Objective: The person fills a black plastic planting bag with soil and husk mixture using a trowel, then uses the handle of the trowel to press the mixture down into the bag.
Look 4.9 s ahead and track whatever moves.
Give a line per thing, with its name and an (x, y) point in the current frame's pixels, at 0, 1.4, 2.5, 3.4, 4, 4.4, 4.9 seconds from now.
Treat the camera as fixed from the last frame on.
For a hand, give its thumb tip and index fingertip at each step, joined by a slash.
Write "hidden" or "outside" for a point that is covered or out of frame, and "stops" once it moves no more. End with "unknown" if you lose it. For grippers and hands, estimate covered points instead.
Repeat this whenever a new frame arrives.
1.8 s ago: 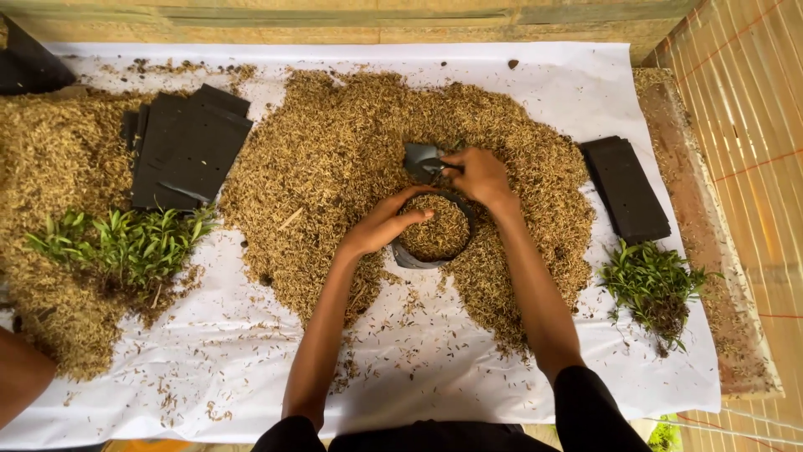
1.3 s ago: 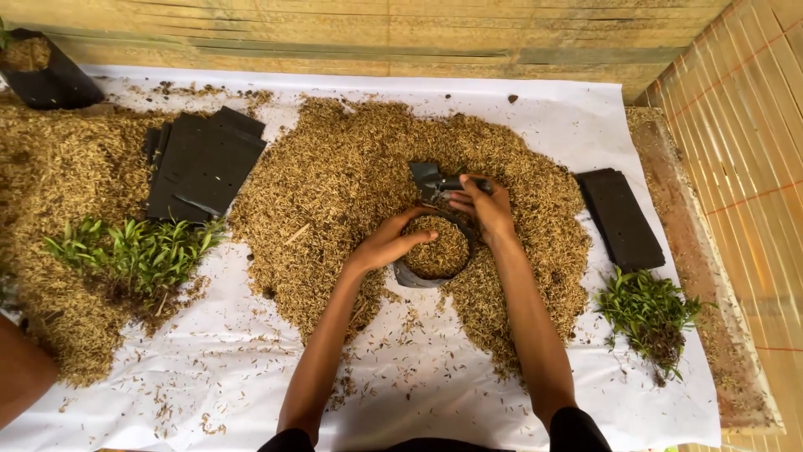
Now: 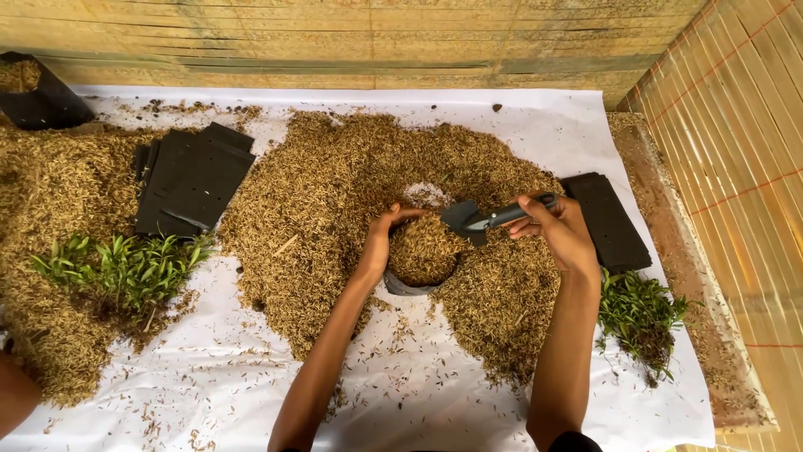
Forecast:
dark garden trowel: (492, 218) (490, 227) (438, 201) (500, 221) (509, 225) stops
left hand: (393, 203)/(423, 206) (406, 212)/(431, 212) (412, 226)/(425, 223) stops
right hand: (520, 200)/(512, 202) (528, 220)/(519, 209) (459, 198)/(454, 200) (540, 200)/(525, 209) (550, 206)/(535, 210) (556, 210)/(543, 212) (552, 213)/(538, 211)

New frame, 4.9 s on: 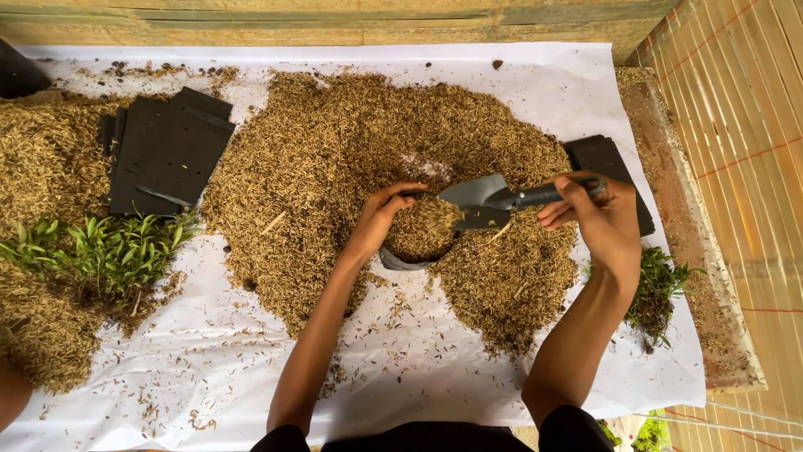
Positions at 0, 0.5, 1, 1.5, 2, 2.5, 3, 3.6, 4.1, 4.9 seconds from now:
dark garden trowel: (514, 200) (512, 161) (428, 168) (425, 173) (432, 177) (496, 182) (490, 202) (497, 212) (497, 201) (486, 194)
small green seedling sprig: hidden hidden hidden hidden hidden hidden (398, 207) (398, 207) (393, 214) (370, 206)
left hand: (407, 200)/(425, 188) (386, 190)/(406, 175) (363, 178)/(386, 181) (373, 182)/(378, 170) (366, 176)/(373, 162) (363, 173)/(386, 165) (375, 178)/(406, 175) (387, 198)/(409, 193) (381, 205)/(384, 214) (358, 194)/(366, 200)
right hand: (561, 182)/(546, 181) (561, 167)/(552, 155) (456, 176)/(450, 168) (450, 172)/(447, 176) (462, 167)/(456, 179) (548, 162)/(533, 183) (533, 176)/(514, 185) (546, 183)/(525, 189) (552, 180)/(530, 183) (540, 188)/(519, 177)

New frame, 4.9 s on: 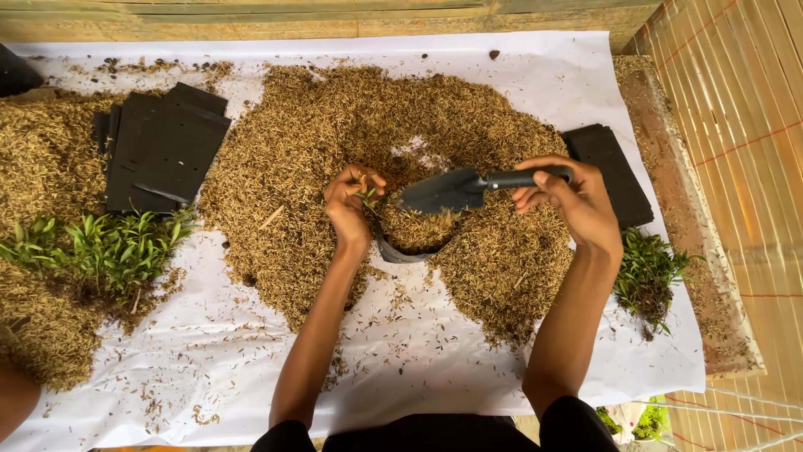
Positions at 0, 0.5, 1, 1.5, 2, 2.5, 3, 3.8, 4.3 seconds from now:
dark garden trowel: (484, 183) (483, 191) (486, 195) (486, 195) (486, 195) (486, 195) (478, 183) (493, 201) (447, 220)
small green seedling sprig: (368, 197) (378, 198) (415, 221) hidden hidden hidden hidden hidden hidden
left hand: (356, 186)/(364, 192) (372, 186)/(381, 186) (404, 208)/(417, 203) (376, 192)/(394, 178) (378, 190)/(396, 172) (372, 180)/(391, 169) (387, 184)/(405, 175) (388, 176)/(422, 170) (394, 169)/(418, 170)
right hand: (538, 176)/(516, 166) (520, 193)/(510, 191) (421, 250)/(429, 233) (652, 267)/(656, 261) (651, 274)/(658, 272) (595, 228)/(595, 222) (499, 191)/(508, 179) (544, 171)/(525, 213) (460, 180)/(462, 232)

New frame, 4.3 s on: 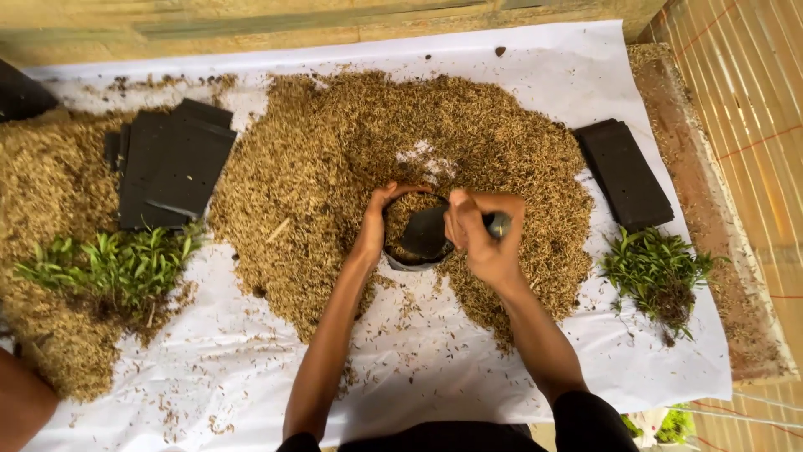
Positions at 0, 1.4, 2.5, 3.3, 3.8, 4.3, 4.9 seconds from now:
dark garden trowel: (452, 229) (412, 203) (464, 199) (428, 184) (438, 174) (448, 178) (462, 182)
left hand: (396, 178)/(421, 177) (382, 183)/(395, 176) (394, 170)/(428, 182) (399, 172)/(416, 170) (403, 169)/(411, 164) (409, 178)/(428, 172) (415, 179)/(436, 177)
right hand: (462, 191)/(466, 245) (399, 163)/(404, 207) (467, 163)/(479, 217) (419, 137)/(422, 182) (412, 119)/(423, 166) (441, 138)/(442, 173) (449, 136)/(452, 185)

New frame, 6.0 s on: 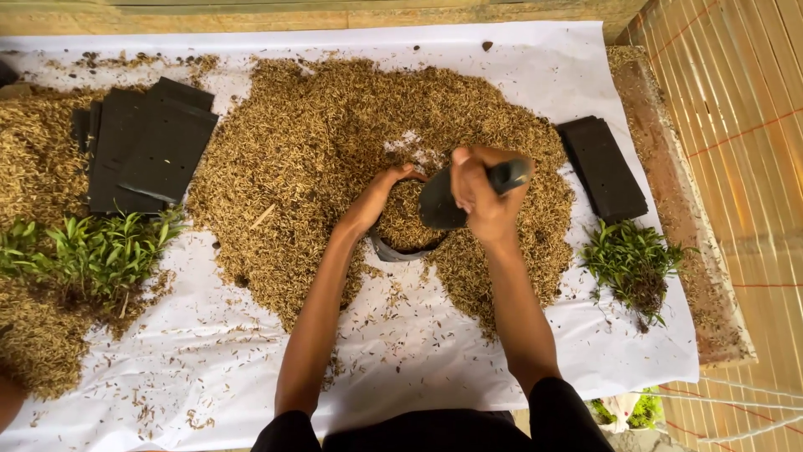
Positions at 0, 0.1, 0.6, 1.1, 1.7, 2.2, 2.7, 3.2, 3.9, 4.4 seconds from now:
dark garden trowel: (467, 192) (444, 201) (456, 208) (437, 219) (440, 220) (433, 219) (423, 222) (408, 208) (462, 213) (475, 202)
left hand: (410, 163)/(430, 169) (411, 164)/(427, 167) (403, 161)/(431, 174) (397, 159)/(427, 171) (401, 163)/(424, 168) (405, 167)/(421, 170) (406, 172)/(410, 164) (413, 185)/(423, 174) (414, 225)/(438, 186) (417, 223)/(439, 184)
right hand: (464, 150)/(465, 196) (432, 162)/(441, 202) (454, 175)/(457, 211) (426, 186)/(432, 224) (436, 188)/(440, 226) (427, 185)/(432, 225) (409, 189)/(421, 229) (388, 170)/(399, 211) (459, 173)/(462, 217) (471, 159)/(472, 203)

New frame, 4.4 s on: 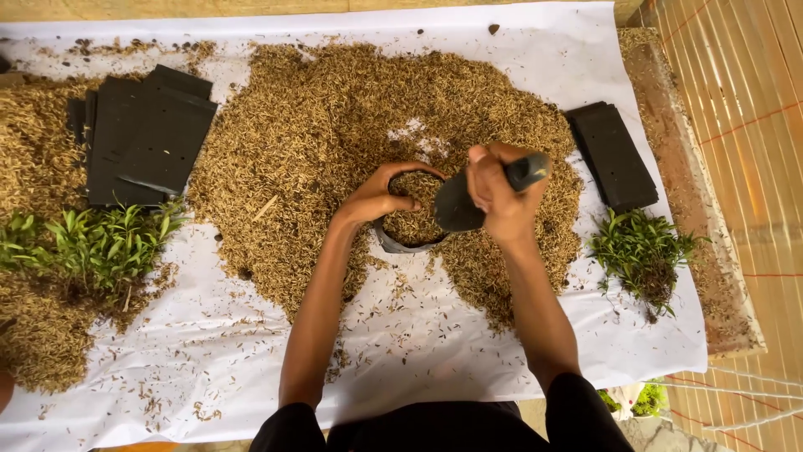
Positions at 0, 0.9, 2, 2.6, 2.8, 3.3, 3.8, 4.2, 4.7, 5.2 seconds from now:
dark garden trowel: (483, 192) (477, 172) (455, 161) (463, 163) (448, 166) (437, 188) (419, 179) (441, 182) (448, 211) (467, 198)
left hand: (422, 214)/(444, 174) (419, 207)/(440, 174) (406, 185)/(431, 164) (403, 152)/(432, 164) (402, 151)/(428, 163) (401, 150)/(423, 159) (397, 149)/(408, 152) (392, 149)/(413, 161) (390, 146)/(422, 166) (397, 149)/(428, 167)
right hand: (479, 148)/(479, 193) (466, 131)/(473, 171) (443, 119)/(444, 158) (458, 117)/(454, 153) (439, 114)/(441, 153) (422, 144)/(429, 184) (404, 133)/(403, 163) (426, 137)/(431, 179) (428, 180)/(447, 219) (472, 175)/(456, 185)

